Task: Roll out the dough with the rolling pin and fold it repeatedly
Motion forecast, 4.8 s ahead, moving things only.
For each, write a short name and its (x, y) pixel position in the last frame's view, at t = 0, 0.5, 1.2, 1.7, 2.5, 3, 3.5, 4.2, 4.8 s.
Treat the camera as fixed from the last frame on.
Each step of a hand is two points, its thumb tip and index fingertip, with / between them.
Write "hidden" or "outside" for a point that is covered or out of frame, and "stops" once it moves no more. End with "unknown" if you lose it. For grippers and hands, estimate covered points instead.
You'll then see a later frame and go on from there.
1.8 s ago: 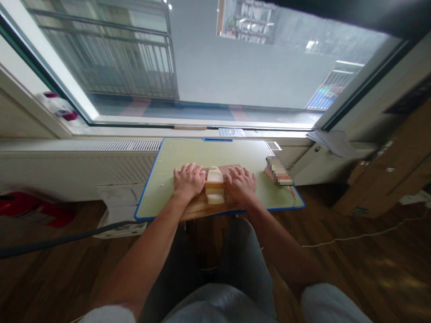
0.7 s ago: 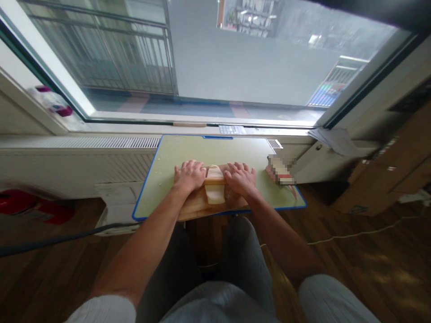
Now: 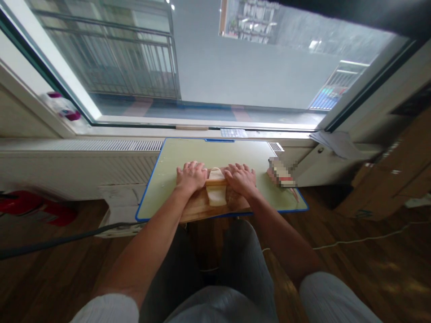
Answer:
left hand: (205, 169)/(204, 167) (203, 159)/(202, 160) (205, 171)/(205, 169) (205, 171)/(205, 168) (202, 157)/(201, 159) (205, 167)/(204, 165) (205, 178)/(203, 172) (204, 165)/(203, 163) (205, 176)/(203, 172)
right hand: (226, 170)/(229, 165) (224, 163)/(228, 158) (228, 175)/(231, 168) (226, 173)/(229, 167) (224, 161)/(227, 158) (226, 171)/(229, 165) (228, 180)/(231, 173) (223, 166)/(227, 163) (226, 179)/(231, 173)

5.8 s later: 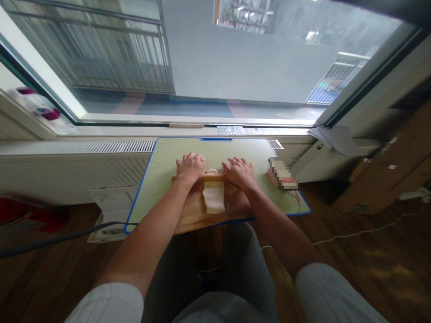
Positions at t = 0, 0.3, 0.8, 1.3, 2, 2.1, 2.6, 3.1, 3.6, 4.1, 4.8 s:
wooden rolling pin: (212, 178) (212, 178) (214, 184) (215, 192) (214, 198) (214, 198) (214, 193) (214, 198) (214, 194) (213, 189) (214, 195)
left hand: (203, 159)/(202, 161) (203, 160)/(202, 161) (206, 173)/(203, 169) (206, 196)/(203, 193) (198, 192)/(199, 187) (198, 191)/(200, 184) (199, 183)/(200, 175) (198, 192)/(199, 183) (199, 184)/(200, 178) (200, 175)/(201, 170) (198, 187)/(200, 180)
right hand: (224, 163)/(227, 160) (223, 162)/(226, 159) (226, 175)/(228, 173) (228, 189)/(231, 190) (232, 188)/(230, 181) (231, 187)/(230, 178) (227, 179)/(228, 171) (230, 189)/(229, 180) (227, 182)/(229, 173) (226, 175)/(227, 168) (227, 186)/(229, 177)

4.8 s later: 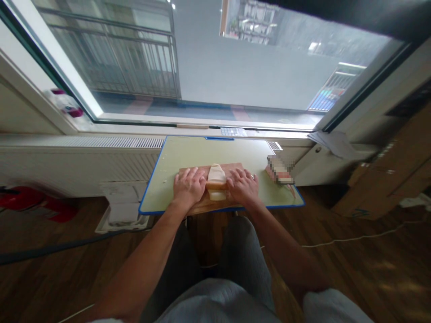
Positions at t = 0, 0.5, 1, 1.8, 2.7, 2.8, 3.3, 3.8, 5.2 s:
wooden rolling pin: (216, 186) (216, 183) (216, 178) (216, 183) (214, 176) (215, 176) (215, 182) stops
left hand: (203, 177)/(204, 173) (202, 173)/(203, 169) (203, 163)/(204, 161) (203, 174)/(203, 170) (203, 160)/(203, 159) (203, 161)/(203, 159) (203, 170)/(203, 167) stops
right hand: (229, 178)/(230, 171) (229, 172)/(231, 168) (228, 164)/(230, 160) (228, 174)/(231, 168) (226, 162)/(229, 157) (227, 162)/(229, 158) (227, 172)/(230, 166) (227, 169)/(229, 167) (227, 173)/(230, 168)

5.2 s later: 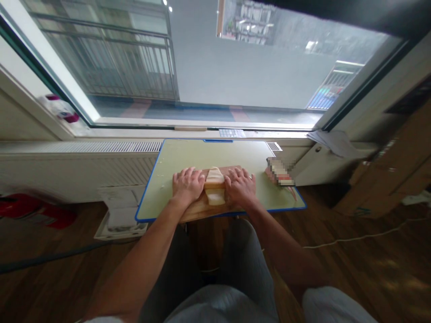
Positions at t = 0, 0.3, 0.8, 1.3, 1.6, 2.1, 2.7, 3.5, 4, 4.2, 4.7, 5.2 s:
wooden rolling pin: (215, 186) (215, 187) (213, 180) (213, 174) (213, 177) (214, 183) (214, 184) (213, 171) (215, 177) (215, 181) (214, 190) (214, 193)
left hand: (202, 176)/(202, 173) (202, 179)/(202, 176) (200, 166)/(201, 164) (198, 157)/(198, 158) (200, 162)/(200, 161) (203, 171)/(203, 167) (203, 174)/(201, 170) (203, 159)/(202, 159) (208, 169)/(205, 166) (208, 177)/(205, 171) (198, 194)/(200, 189) (203, 190)/(202, 182)
right hand: (226, 177)/(229, 171) (227, 179)/(229, 175) (225, 167)/(225, 164) (225, 157)/(225, 157) (225, 163)/(226, 159) (225, 174)/(227, 170) (224, 177)/(229, 171) (220, 155)/(224, 157) (222, 167)/(226, 166) (223, 175)/(227, 171) (225, 192)/(229, 188) (229, 186)/(227, 181)

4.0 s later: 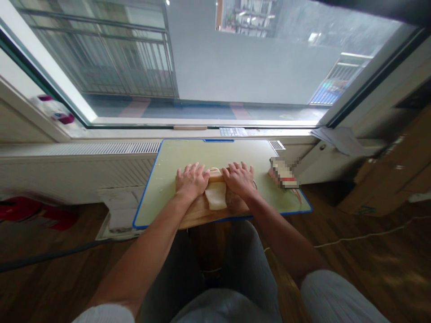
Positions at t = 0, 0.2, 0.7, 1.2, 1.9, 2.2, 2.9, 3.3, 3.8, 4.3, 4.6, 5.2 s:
wooden rolling pin: (215, 179) (216, 183) (215, 193) (215, 197) (214, 190) (214, 189) (216, 192) (214, 188) (214, 184) (215, 188) (216, 191) (214, 185)
left hand: (208, 171)/(205, 167) (209, 180)/(206, 173) (198, 198)/(200, 192) (204, 194)/(203, 185) (202, 182)/(200, 174) (201, 178)/(200, 171) (204, 184)/(203, 173) (203, 174)/(202, 167) (201, 166)/(201, 164) (204, 176)/(203, 171) (204, 181)/(202, 173) (203, 169)/(202, 167)
right hand: (224, 168)/(227, 167) (225, 178)/(228, 173) (227, 196)/(230, 191) (230, 190)/(228, 184) (226, 177)/(227, 170) (227, 176)/(227, 167) (228, 182)/(226, 173) (222, 171)/(225, 165) (223, 166)/(227, 163) (224, 173)/(228, 164) (226, 178)/(229, 168) (223, 169)/(226, 161)

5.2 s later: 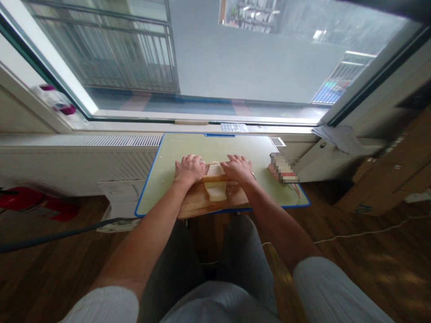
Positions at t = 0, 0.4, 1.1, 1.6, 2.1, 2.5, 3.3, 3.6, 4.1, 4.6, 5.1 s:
left hand: (203, 162)/(202, 160) (201, 157)/(200, 157) (203, 168)/(203, 165) (203, 169)/(202, 166) (201, 154)/(200, 156) (200, 154)/(199, 155) (205, 171)/(203, 166) (205, 176)/(204, 170) (207, 162)/(206, 161) (207, 149)/(206, 151) (209, 155)/(207, 155)
right hand: (223, 162)/(227, 156) (224, 160)/(228, 155) (224, 168)/(228, 160) (224, 169)/(228, 162) (223, 157)/(229, 153) (224, 155)/(228, 153) (225, 171)/(228, 162) (226, 176)/(227, 170) (226, 166)/(229, 161) (227, 156)/(231, 153) (226, 161)/(231, 156)

